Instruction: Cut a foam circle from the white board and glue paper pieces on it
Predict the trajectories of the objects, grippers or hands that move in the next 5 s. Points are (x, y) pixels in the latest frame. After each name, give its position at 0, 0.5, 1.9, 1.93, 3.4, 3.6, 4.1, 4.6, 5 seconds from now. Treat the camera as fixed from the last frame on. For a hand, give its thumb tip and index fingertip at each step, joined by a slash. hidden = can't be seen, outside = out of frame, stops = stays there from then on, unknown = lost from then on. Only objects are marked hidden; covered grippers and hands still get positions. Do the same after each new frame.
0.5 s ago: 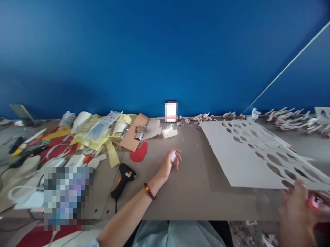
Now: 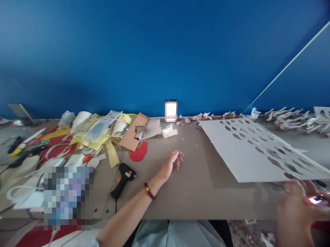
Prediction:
red utility knife: hidden (270, 166) (192, 158) (192, 159) (186, 159) (186, 159) (186, 159) (185, 160) (190, 155)
small white foam piece: (175, 157) (175, 152) (161, 146) (162, 146) (171, 152) (171, 152) (172, 153) (173, 153) (170, 151)
left hand: (178, 153)/(183, 157) (182, 155)/(177, 150) (164, 146)/(161, 145) (165, 146)/(160, 145) (170, 151)/(171, 145) (171, 151)/(171, 146) (172, 152)/(173, 147) (172, 152)/(173, 148) (172, 151)/(166, 148)

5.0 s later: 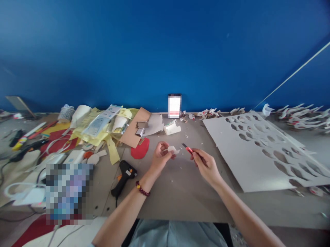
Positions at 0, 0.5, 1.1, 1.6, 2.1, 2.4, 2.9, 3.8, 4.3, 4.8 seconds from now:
small white foam piece: (173, 150) (174, 148) (175, 151) (176, 152) (176, 153) (176, 153) (177, 154) (179, 157) (176, 153) (175, 151)
left hand: (176, 150)/(169, 147) (174, 149)/(172, 146) (175, 151)/(174, 150) (176, 151)/(174, 150) (176, 152)/(174, 151) (175, 152)/(173, 151) (177, 154)/(175, 153) (182, 158)/(180, 156) (181, 155)/(176, 153) (178, 151)/(172, 150)
right hand: (193, 153)/(188, 153) (189, 157)/(187, 153) (188, 157)/(185, 155) (187, 157)/(185, 156) (188, 157)/(184, 156) (188, 157)/(184, 156) (188, 158)/(184, 156) (192, 154)/(189, 152) (190, 154)/(188, 153) (189, 155)/(187, 154)

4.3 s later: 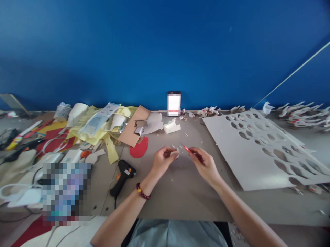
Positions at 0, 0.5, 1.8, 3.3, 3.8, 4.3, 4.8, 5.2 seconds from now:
small white foam piece: (176, 152) (174, 150) (173, 151) (173, 151) (175, 152) (174, 152) (175, 153) (181, 158)
left hand: (181, 154)/(175, 152) (177, 150)/(171, 149) (175, 151)/(171, 151) (173, 150)/(173, 147) (175, 150)/(172, 147) (174, 150)/(172, 147) (176, 151)/(173, 148) (185, 158)/(180, 153)

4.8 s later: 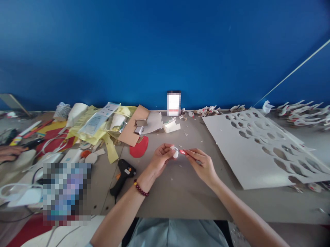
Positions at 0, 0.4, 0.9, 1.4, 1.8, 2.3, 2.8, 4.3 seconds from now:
small white foam piece: (175, 152) (181, 158) (174, 151) stops
left hand: (176, 150)/(173, 147) (184, 157)/(180, 152) (178, 150)/(172, 148) (174, 148)/(171, 146) (174, 148)/(171, 144) (175, 150)/(171, 147) stops
right hand: (188, 155)/(182, 152) (191, 153)/(185, 148) (193, 150)/(188, 149) (190, 153)/(186, 151) stops

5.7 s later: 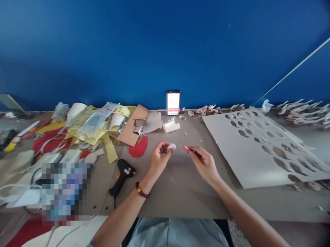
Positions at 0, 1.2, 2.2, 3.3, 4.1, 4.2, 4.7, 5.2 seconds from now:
small white foam piece: (172, 148) (182, 153) (173, 146) (174, 146) (172, 148) (172, 148) (175, 151) (179, 156)
left hand: (175, 148)/(170, 146) (182, 155)/(179, 154) (174, 149)/(171, 142) (174, 149)/(169, 142) (176, 151)/(170, 141) (176, 151)/(170, 140) (180, 154)/(175, 148) (185, 161)/(181, 152)

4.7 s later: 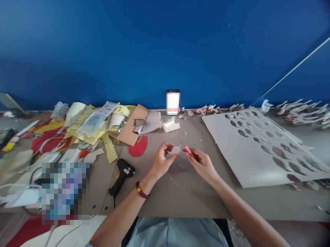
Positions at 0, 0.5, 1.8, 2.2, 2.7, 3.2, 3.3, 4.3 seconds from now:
red utility knife: (190, 152) (192, 151) (191, 153) (195, 151) (201, 147) (191, 154) (190, 154) (189, 157)
small white foam piece: (175, 150) (179, 156) (179, 155) (178, 154) (178, 151) (179, 152) (179, 152) (175, 148)
left hand: (180, 154)/(175, 147) (185, 161)/(180, 152) (184, 160)/(181, 151) (183, 158)/(181, 150) (181, 155)/(175, 145) (182, 156)/(178, 152) (182, 156)/(178, 151) (173, 149)/(172, 147)
right hand: (186, 154)/(183, 152) (187, 153)/(187, 156) (189, 156)/(187, 155) (192, 154)/(191, 156) (195, 149)/(196, 155) (186, 156)/(184, 155) stops

